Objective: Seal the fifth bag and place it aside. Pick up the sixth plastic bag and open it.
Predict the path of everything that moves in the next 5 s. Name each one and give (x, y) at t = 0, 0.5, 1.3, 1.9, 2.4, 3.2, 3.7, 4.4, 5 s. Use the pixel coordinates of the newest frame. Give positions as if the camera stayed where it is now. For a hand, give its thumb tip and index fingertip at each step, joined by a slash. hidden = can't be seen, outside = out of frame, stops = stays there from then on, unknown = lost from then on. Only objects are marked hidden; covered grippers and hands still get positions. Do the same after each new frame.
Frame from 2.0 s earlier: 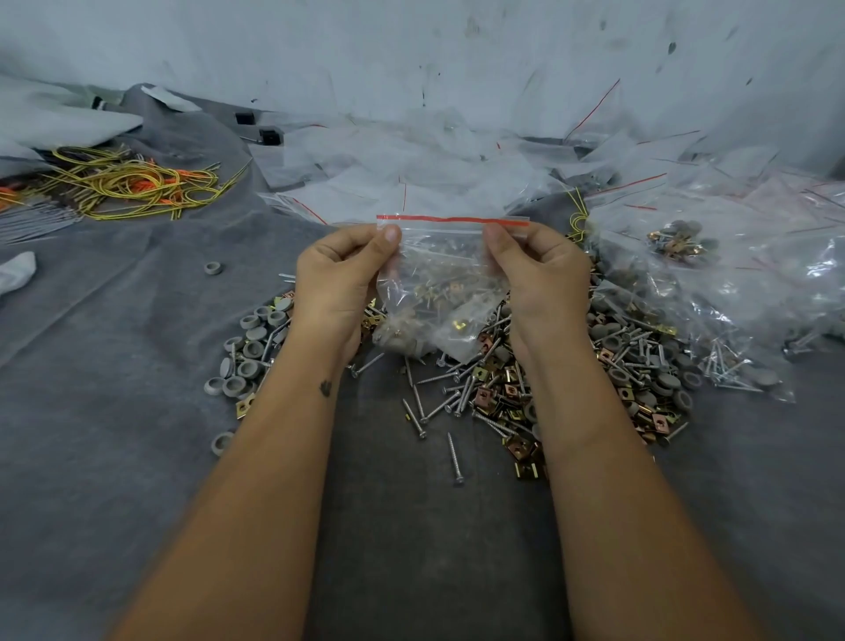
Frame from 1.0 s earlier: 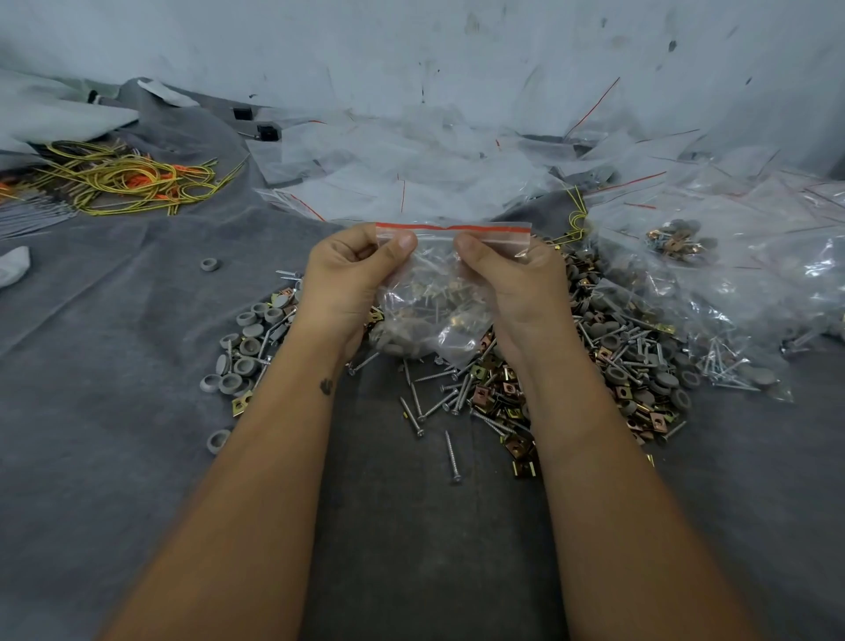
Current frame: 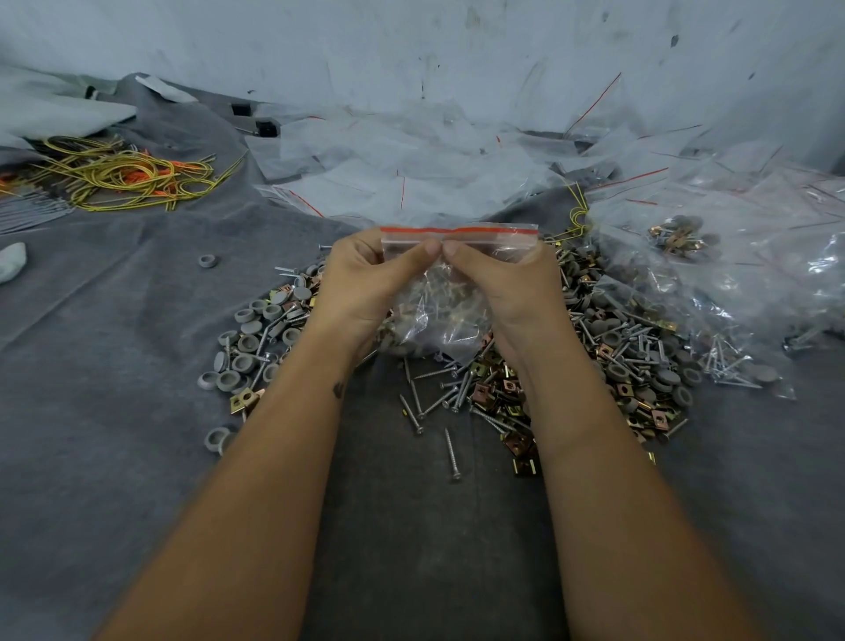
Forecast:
filled clear zip bag with red strip: (442, 292) (448, 285) (425, 291) (464, 242) (688, 193) (701, 232) (712, 233) stops
small clear zip bag with thin red line: (374, 196) (374, 196) (374, 196) (374, 196) (374, 196) (374, 196) (374, 196) (389, 211) (410, 222)
left hand: (438, 251)/(439, 244) (416, 237)/(419, 243) (407, 234)/(410, 240) (447, 197)/(449, 202) (661, 208)/(616, 168) (477, 261)/(515, 251) (459, 249)/(487, 235) (383, 246)/(401, 227) (405, 232)/(415, 223)
right hand: (440, 249)/(449, 235) (448, 244)/(455, 238) (464, 222)/(441, 232) (484, 232)/(474, 248) (744, 142)/(808, 146) (642, 228)/(641, 223) (566, 219)/(580, 193) (426, 212)/(427, 220) (438, 214)/(437, 195)

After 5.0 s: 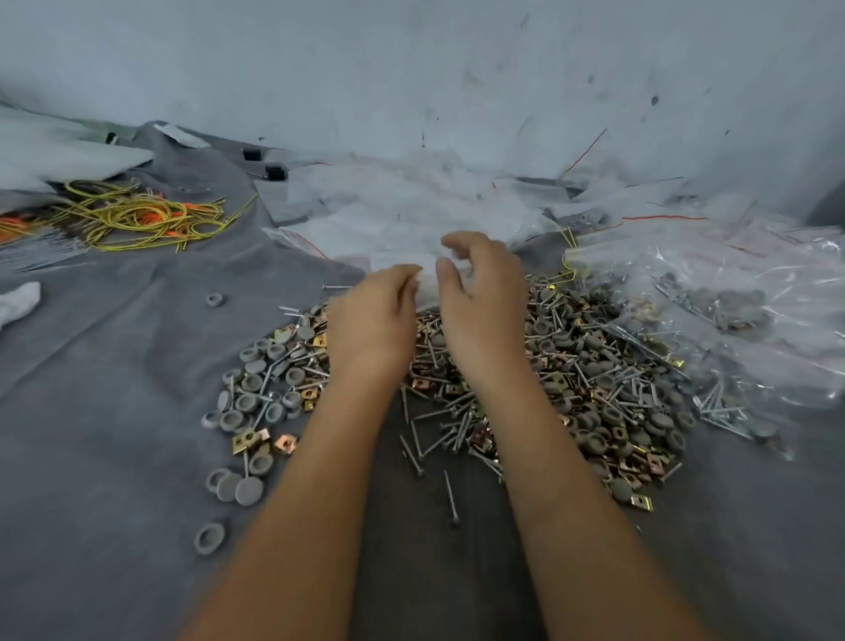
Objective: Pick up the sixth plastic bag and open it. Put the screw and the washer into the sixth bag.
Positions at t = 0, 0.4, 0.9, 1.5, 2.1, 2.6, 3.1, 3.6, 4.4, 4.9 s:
small clear zip bag with thin red line: (412, 268) (416, 260) (388, 267) (433, 277) (427, 286) (375, 306) (398, 304) (402, 298) stops
left hand: (407, 278)/(416, 269) (416, 287)/(420, 272) (355, 247)/(352, 233) (439, 310)/(453, 297) (389, 284)/(389, 281) (336, 309)/(349, 295) (392, 309)/(397, 306) (397, 303)/(401, 304) (396, 297)/(404, 283) (403, 295)/(410, 299)
right hand: (439, 262)/(437, 245) (418, 281)/(416, 274) (414, 282)/(416, 254) (428, 291)/(427, 296) (463, 290)/(469, 292) (416, 357)/(437, 346) (419, 344)/(415, 340) (448, 306)/(442, 301) (440, 343)/(434, 328) (449, 329)/(441, 327)

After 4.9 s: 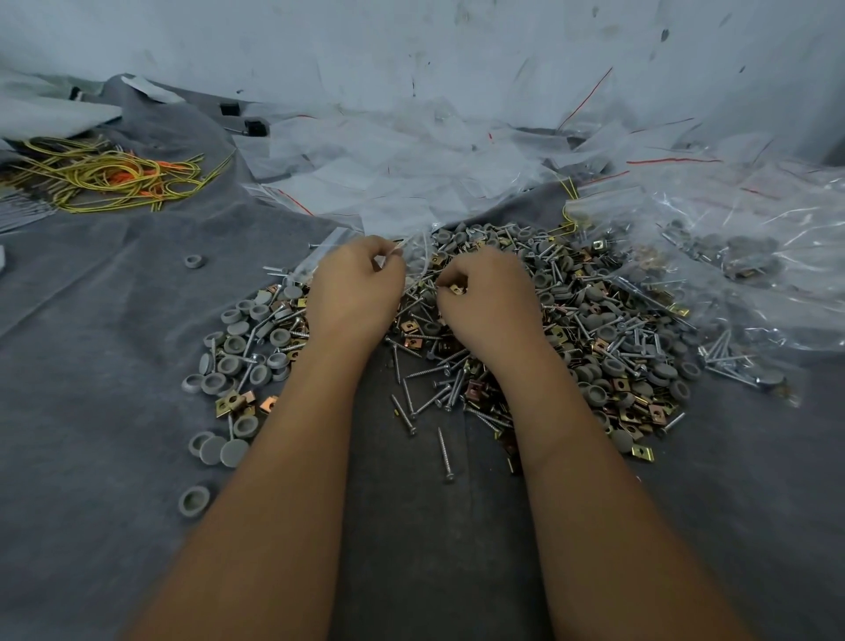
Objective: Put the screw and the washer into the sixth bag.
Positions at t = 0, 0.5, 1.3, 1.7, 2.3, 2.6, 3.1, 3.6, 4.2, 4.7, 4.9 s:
small clear zip bag with thin red line: (395, 250) (402, 250) (405, 250) (386, 231) (394, 248) (395, 248) (394, 249) (403, 250) (385, 236) (392, 247) (392, 246)
silver screw: hidden (446, 249) (427, 267) hidden hidden hidden hidden hidden hidden hidden hidden
silver screw: hidden hidden hidden hidden hidden hidden (466, 273) (432, 249) hidden hidden hidden
left hand: (392, 248)/(400, 253) (402, 250)/(419, 252) (408, 251)/(423, 268) (376, 232)/(392, 230) (386, 248)/(398, 261) (387, 251)/(397, 267) (388, 250)/(398, 268) (409, 255)/(420, 270) (376, 236)/(389, 222) (388, 246)/(404, 251) (388, 249)/(405, 253)
right hand: (443, 283)/(434, 282) (456, 247)/(451, 238) (440, 246)/(434, 227) (473, 284)/(444, 276) (457, 305)/(427, 295) (448, 300)/(431, 301) (467, 257)/(457, 248) (444, 248)/(441, 238) (443, 303)/(442, 295) (441, 301)/(439, 301) (454, 275)/(441, 266)

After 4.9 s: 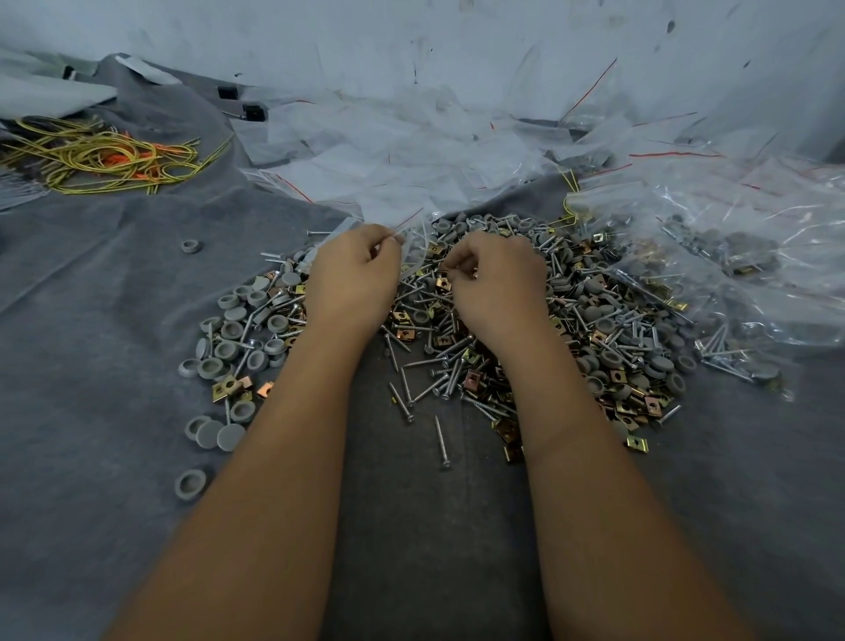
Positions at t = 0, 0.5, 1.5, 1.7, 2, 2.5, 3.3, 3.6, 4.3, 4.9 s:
silver screw: (446, 268) (444, 248) hidden hidden hidden hidden hidden hidden hidden hidden
right hand: (454, 264)/(441, 255) (441, 253)/(435, 226) (433, 298)/(418, 266) (447, 287)/(428, 262) (449, 284)/(440, 277) (445, 258)/(440, 248) (475, 286)/(441, 282) (435, 300)/(416, 279) (444, 278)/(441, 284) (439, 276)/(432, 284)

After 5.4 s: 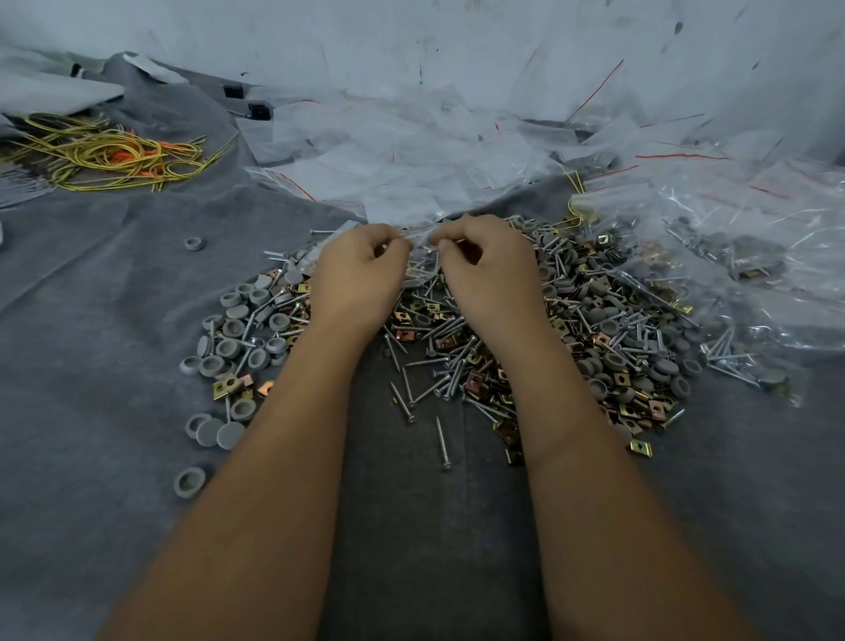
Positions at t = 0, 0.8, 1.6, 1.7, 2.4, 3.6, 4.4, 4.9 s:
small clear zip bag with thin red line: (407, 241) (383, 214) (408, 240) (410, 240) (381, 221) (389, 224) (392, 228) (405, 242)
square brass clip washer: hidden hidden hidden hidden hidden hidden (402, 327) (430, 248)
left hand: (401, 237)/(414, 247) (367, 205)/(387, 193) (400, 240)/(420, 240) (406, 239)/(424, 240) (364, 226)/(386, 222) (375, 228)/(394, 227) (380, 229)/(398, 235) (388, 244)/(413, 227)
right hand: (444, 239)/(427, 234) (433, 298)/(424, 288) (456, 244)/(456, 237) (453, 232)/(457, 227) (484, 244)/(472, 221) (403, 318)/(385, 304) (399, 334)/(389, 319) (436, 256)/(433, 227)

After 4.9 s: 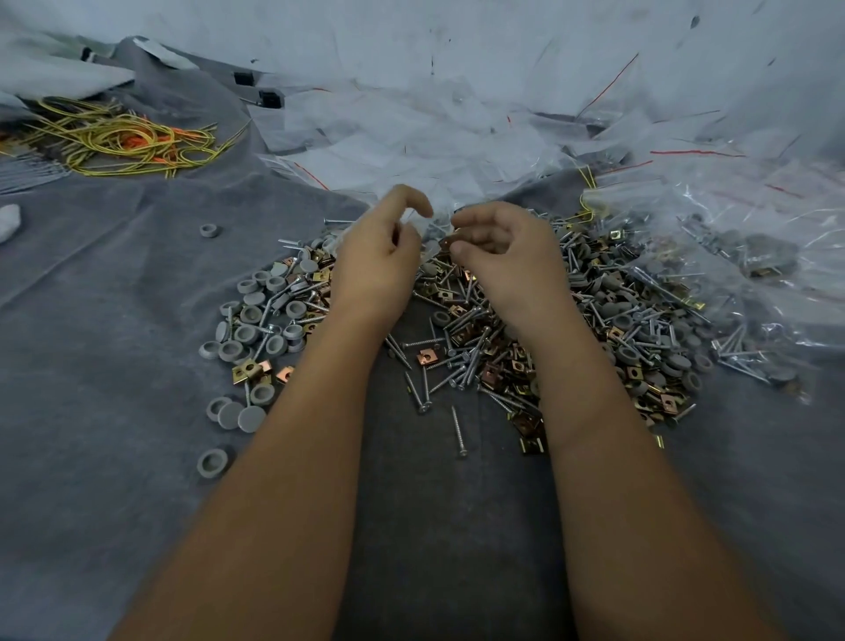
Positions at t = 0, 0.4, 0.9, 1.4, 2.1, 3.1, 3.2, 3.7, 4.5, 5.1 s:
small clear zip bag with thin red line: (422, 233) (422, 233) (425, 232) (430, 234) (428, 234) (426, 228) (414, 216) (386, 192) (417, 224) (424, 233)
square brass clip washer: hidden hidden hidden hidden hidden hidden hidden hidden (440, 291) (444, 235)
left hand: (405, 234)/(431, 218) (449, 238)/(456, 241) (448, 239)/(451, 246) (456, 237)/(462, 224) (444, 242)/(455, 239) (418, 215)/(430, 217) (396, 209)/(411, 209) (365, 189)/(383, 181) (401, 219)/(415, 222) (417, 222)/(425, 229)
right hand: (452, 248)/(451, 219) (457, 240)/(450, 216) (456, 237)/(455, 225) (466, 236)/(465, 224) (460, 250)/(450, 231) (460, 230)/(452, 202) (478, 219)/(464, 201) (453, 283)/(432, 281) (440, 289)/(439, 286) (446, 240)/(447, 215)

